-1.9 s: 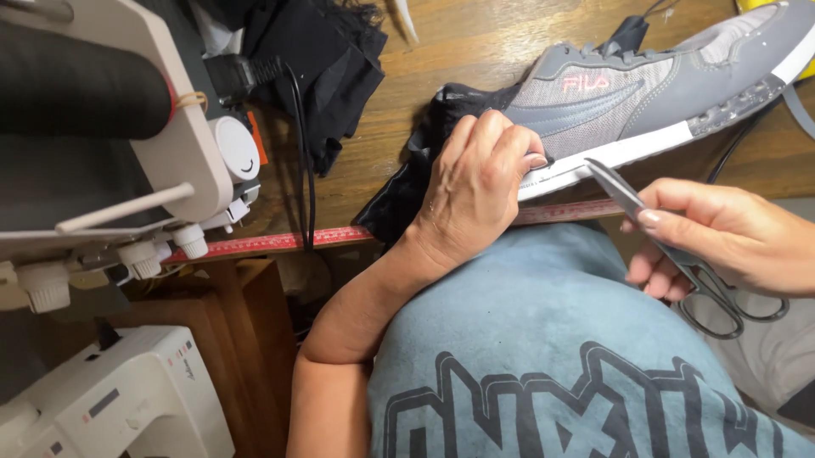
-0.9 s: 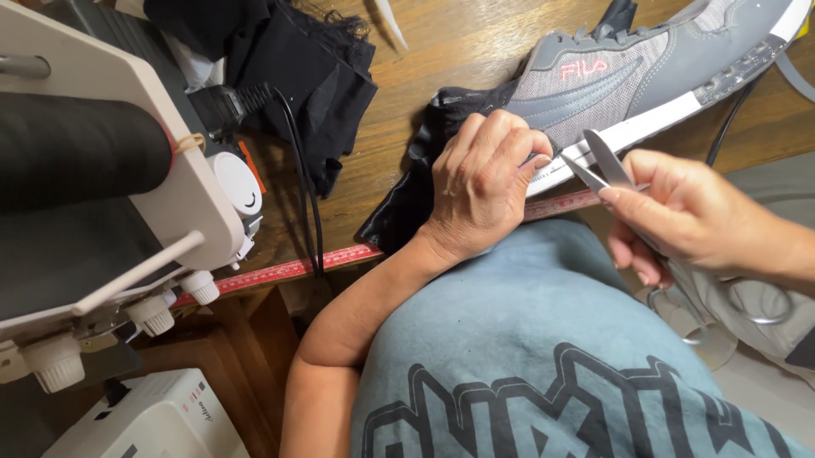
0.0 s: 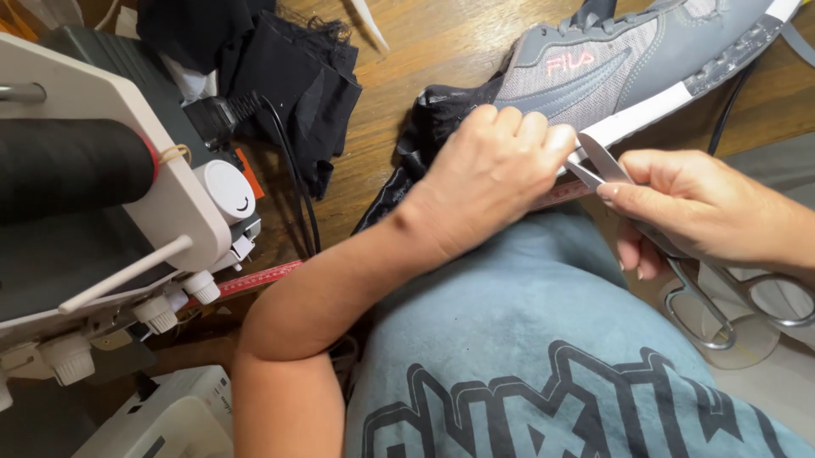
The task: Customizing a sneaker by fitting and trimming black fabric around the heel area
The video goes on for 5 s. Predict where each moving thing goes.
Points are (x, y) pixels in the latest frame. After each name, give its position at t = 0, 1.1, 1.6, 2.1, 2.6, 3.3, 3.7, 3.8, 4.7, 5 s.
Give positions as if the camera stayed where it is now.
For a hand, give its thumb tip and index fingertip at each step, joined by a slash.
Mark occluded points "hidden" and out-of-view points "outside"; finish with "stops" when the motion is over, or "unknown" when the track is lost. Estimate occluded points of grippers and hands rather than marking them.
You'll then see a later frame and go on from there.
large metal scissors: (675, 242) (644, 232) (621, 232) (636, 241) (591, 219) (618, 236) (617, 237) (627, 243) (596, 227) (663, 220)
shiny black fabric piece: (414, 159) (434, 171) (435, 169) (430, 176) (429, 164) (429, 173) (430, 164) (430, 165) (430, 156) (419, 154)
left hand: (550, 151)/(543, 154) (545, 140)/(521, 143) (547, 143)/(527, 145) (546, 140)/(527, 143) (545, 144)/(530, 143) (546, 143)/(532, 145) (546, 146)/(532, 143) (545, 145)/(533, 142) (543, 150)/(534, 144) (577, 155)/(539, 136)
right hand: (604, 190)/(631, 217) (572, 165)/(599, 204) (567, 171)/(589, 207) (569, 163)/(594, 204) (562, 164)/(579, 199) (563, 166)/(588, 211) (567, 174)/(587, 211) (568, 174)/(595, 216) (553, 166)/(574, 196) (631, 169)/(642, 209)

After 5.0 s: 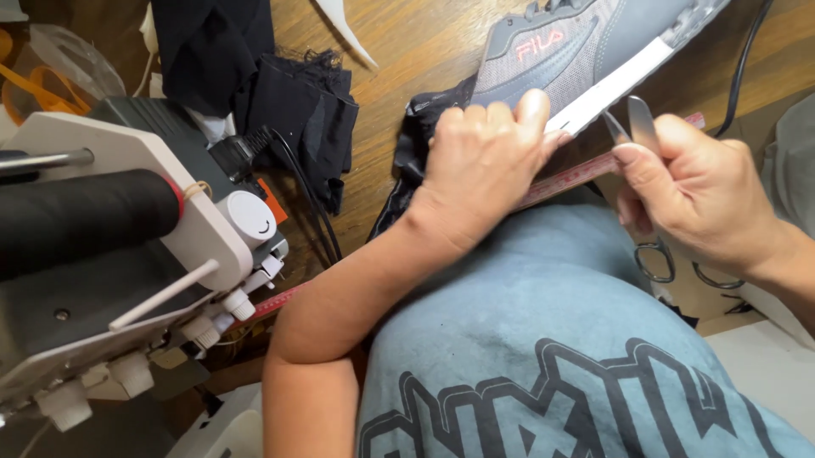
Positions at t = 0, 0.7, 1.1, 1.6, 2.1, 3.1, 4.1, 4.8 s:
gray FILA sneaker: (579, 59) (607, 31) (603, 15) (617, 9) (620, 13) (619, 18) (617, 24) (623, 15)
large metal scissors: (662, 193) (753, 45) (668, 47) (660, 52) (697, 40) (698, 48) (652, 98) hidden
shiny black fabric piece: (410, 163) (418, 172) (427, 174) (438, 163) (437, 164) (439, 160) (436, 153) (434, 120)
left hand: (566, 141)/(522, 128) (517, 137)/(520, 145) (524, 129)/(525, 135) (539, 125)/(534, 133) (540, 125)/(537, 129) (537, 126)/(535, 131) (538, 154)/(521, 121) (549, 127)/(526, 136)
right hand: (620, 146)/(639, 185) (680, 86)/(710, 67) (616, 94)/(630, 47) (593, 106)/(606, 56) (595, 120)/(611, 64) (592, 116)/(603, 74) (555, 171)/(575, 120) unknown

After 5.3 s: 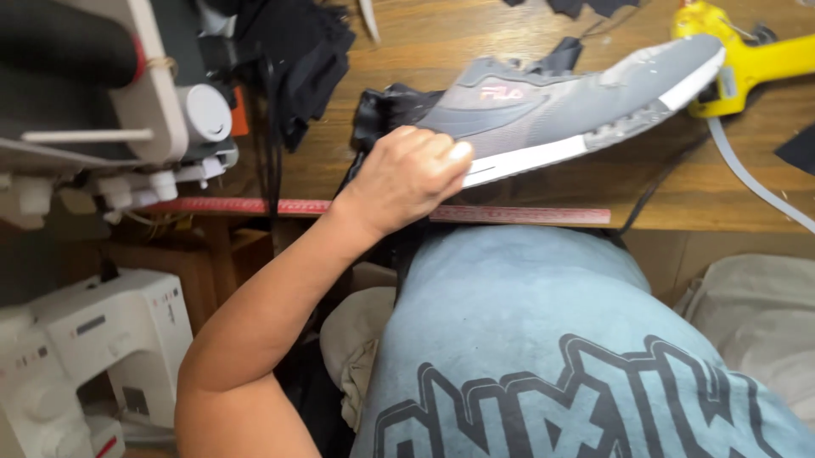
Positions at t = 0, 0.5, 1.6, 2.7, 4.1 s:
gray FILA sneaker: (560, 112) (549, 109) (516, 119) (519, 126) (523, 119)
shiny black fabric piece: (372, 134) (369, 124) (351, 195) (374, 166) (422, 218)
left hand: (469, 169)/(452, 164) (450, 176)/(437, 168) (422, 185)/(397, 150) (430, 242)/(428, 236) (495, 172)/(526, 159)

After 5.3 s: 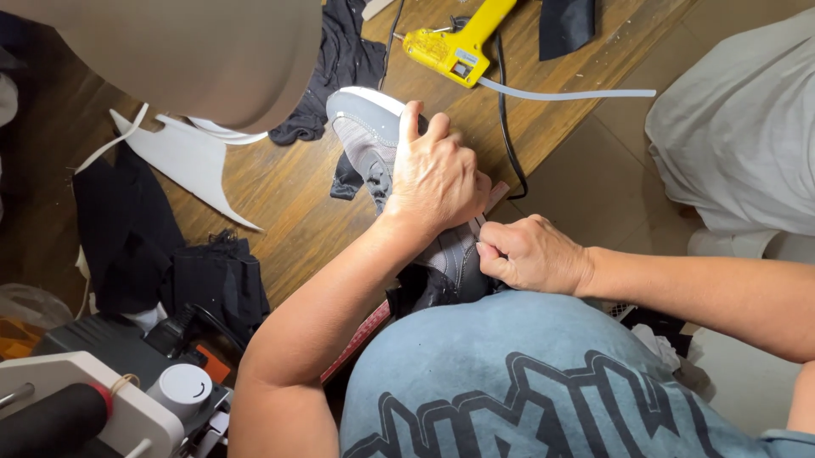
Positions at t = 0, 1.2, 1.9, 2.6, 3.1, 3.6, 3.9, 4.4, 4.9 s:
gray FILA sneaker: (401, 172) (365, 201) (373, 191) (360, 207) (366, 229) (360, 218) (360, 232) (352, 247) (359, 240)
large metal scissors: hidden hidden outside hidden hidden hidden (468, 211) (425, 185) (456, 218)
shiny black fabric piece: (439, 280) (415, 296) (425, 303) (348, 319) (354, 350) (347, 338) (348, 346) (349, 354) (349, 353)
left hand: (477, 177)/(463, 165) (412, 264)/(394, 269) (394, 264)/(384, 273) (390, 273)/(390, 285) (408, 280)/(386, 296) (394, 277)/(384, 279) (388, 293)/(391, 302) stops
right hand: (475, 247)/(504, 252) (423, 289)/(412, 287) (501, 296)/(528, 260) outside unknown

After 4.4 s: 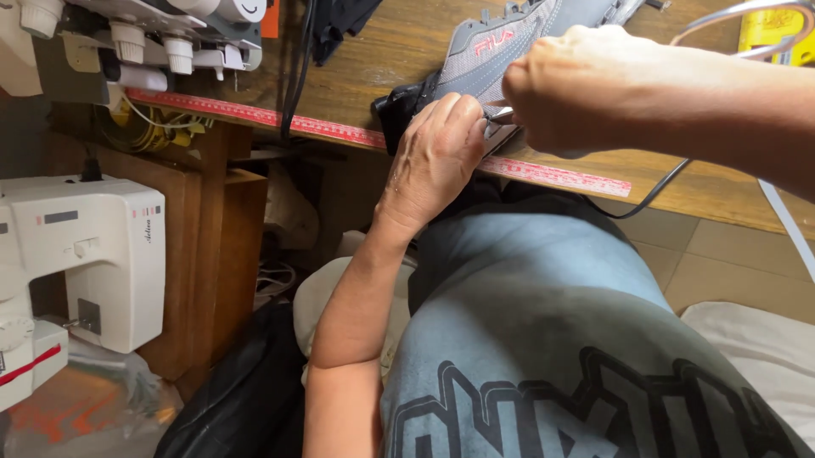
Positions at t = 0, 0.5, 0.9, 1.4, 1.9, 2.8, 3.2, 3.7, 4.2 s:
gray FILA sneaker: (516, 41) (525, 46) (528, 53) (532, 48) (530, 44) (529, 47) (527, 44) (526, 48) (534, 49)
large metal scissors: (637, 74) (605, 137) (618, 174) (624, 192) (594, 183) (586, 187) (584, 189) (564, 197) (595, 216)
shiny black fabric piece: (397, 117) (396, 117) (400, 114) (405, 109) (407, 105) (413, 95) stops
left hand: (478, 120)/(469, 133) (476, 123)/(466, 134) (491, 115)/(469, 119) (487, 124)/(471, 124) (481, 119)/(471, 124) (482, 113)/(473, 127) (476, 117)/(473, 126) (476, 115)/(472, 125) (500, 119)/(476, 132)
right hand: (540, 114)/(551, 106) (510, 125)/(543, 117) (569, 121)/(543, 168) (534, 150)/(562, 165) (512, 132)/(535, 171) (507, 141)/(529, 163) (497, 135)/(526, 164) (501, 141)/(521, 160) (557, 167)/(553, 178)

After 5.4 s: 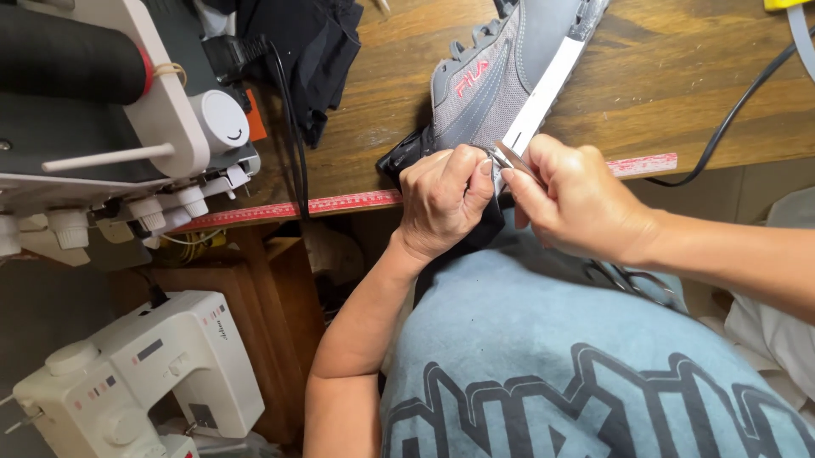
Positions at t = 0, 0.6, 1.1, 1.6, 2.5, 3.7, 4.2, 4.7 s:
gray FILA sneaker: (512, 76) (525, 74) (525, 69) (532, 62) (528, 62) (556, 82) (577, 96) (583, 91)
large metal scissors: (573, 229) (675, 140) (636, 80) (669, 90) stops
shiny black fabric piece: (407, 159) (408, 161) (409, 164) (407, 157) (467, 207) (493, 221) (478, 218) (496, 223)
left hand: (489, 159)/(477, 177) (522, 160)/(486, 168) (496, 153)/(478, 181) (498, 160)/(475, 184) (501, 156)/(469, 172) (521, 111)/(538, 50) (562, 148)/(519, 96) (672, 164)/(626, 130)
right hand: (510, 172)/(524, 196) (661, 44)/(662, 76) outside (494, 99)/(486, 87) (504, 96)/(517, 101) (517, 233)/(557, 244) (522, 192)/(584, 213) (570, 205)/(598, 223)

